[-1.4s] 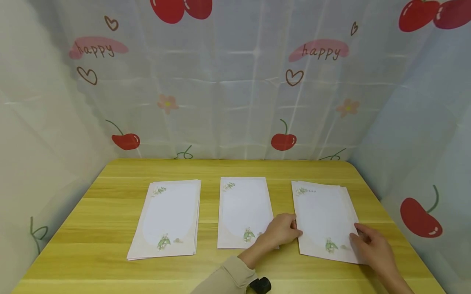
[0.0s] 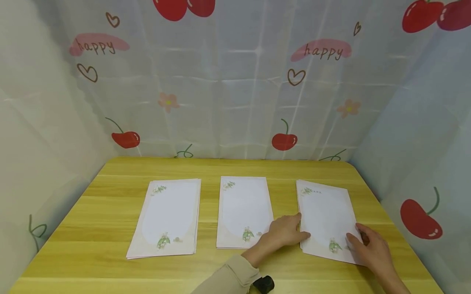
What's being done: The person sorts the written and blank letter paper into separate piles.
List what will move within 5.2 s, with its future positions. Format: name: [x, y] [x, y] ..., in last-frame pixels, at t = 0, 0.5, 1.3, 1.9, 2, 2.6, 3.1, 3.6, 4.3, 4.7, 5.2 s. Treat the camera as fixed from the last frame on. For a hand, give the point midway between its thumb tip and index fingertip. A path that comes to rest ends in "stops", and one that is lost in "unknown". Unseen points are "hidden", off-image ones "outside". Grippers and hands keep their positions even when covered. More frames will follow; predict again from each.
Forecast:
blank floral letter sheet: [245, 210] [245, 210] [245, 210] [245, 210] [245, 210] [245, 210] [245, 210] [248, 210] [235, 196] [219, 198] [196, 205]
left hand: [307, 228] [308, 229] [237, 208] [226, 220] [227, 217] [229, 217] [229, 213] [226, 205] [210, 199] [194, 198] [169, 207]
right hand: [355, 229] [352, 224] [285, 216] [275, 218] [273, 218] [270, 219] [271, 215] [274, 212] [264, 200] [247, 204] [225, 211]

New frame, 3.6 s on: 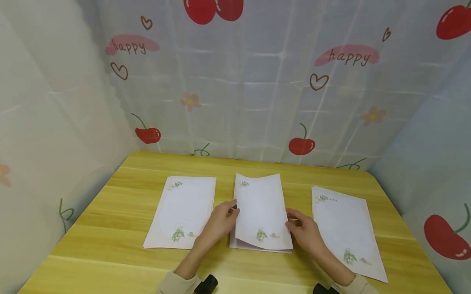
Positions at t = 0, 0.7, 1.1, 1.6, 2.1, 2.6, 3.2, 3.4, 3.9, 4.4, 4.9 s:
blank floral letter sheet: [262, 212] [250, 197] [234, 197] [211, 203] [196, 206] [192, 209] [189, 210] stops
left hand: [240, 205] [224, 197] [209, 196] [185, 203] [170, 205] [166, 207] [168, 211] [169, 212] [166, 211] [170, 209] [213, 209]
right hand: [288, 217] [279, 203] [262, 206] [239, 211] [222, 214] [214, 217] [214, 215] [214, 215] [212, 216] [213, 215] [252, 208]

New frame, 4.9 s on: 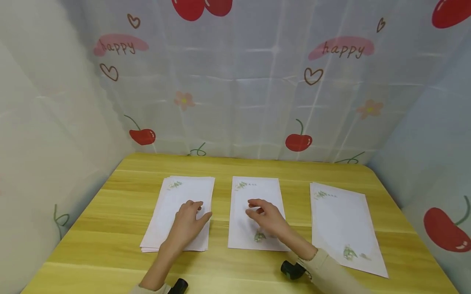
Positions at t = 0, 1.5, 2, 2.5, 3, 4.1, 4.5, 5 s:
written floral letter sheet: [258, 212] [258, 212] [258, 211] [260, 208] [266, 200] [323, 216] [339, 222] [340, 227]
left hand: [209, 210] [238, 222] [238, 216] [237, 204] [240, 201] [294, 212] [310, 215] [307, 225]
right hand: [249, 207] [281, 215] [281, 211] [286, 206] [295, 202] [354, 221] [373, 226] [371, 232]

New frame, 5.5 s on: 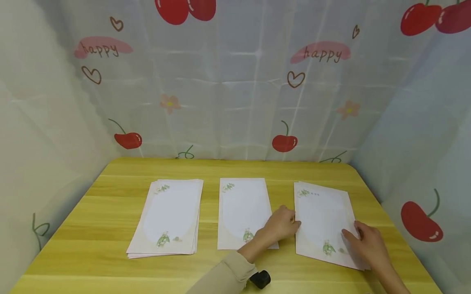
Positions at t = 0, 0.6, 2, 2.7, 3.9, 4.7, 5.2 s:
blank floral letter sheet: [245, 212] [245, 212] [245, 212] [244, 211] [208, 210] [173, 216] [171, 217]
left hand: [296, 224] [265, 207] [219, 218] [224, 212] [183, 209] [147, 216] [145, 220]
right hand: [353, 226] [320, 213] [271, 216] [269, 215] [235, 213] [199, 216] [197, 228]

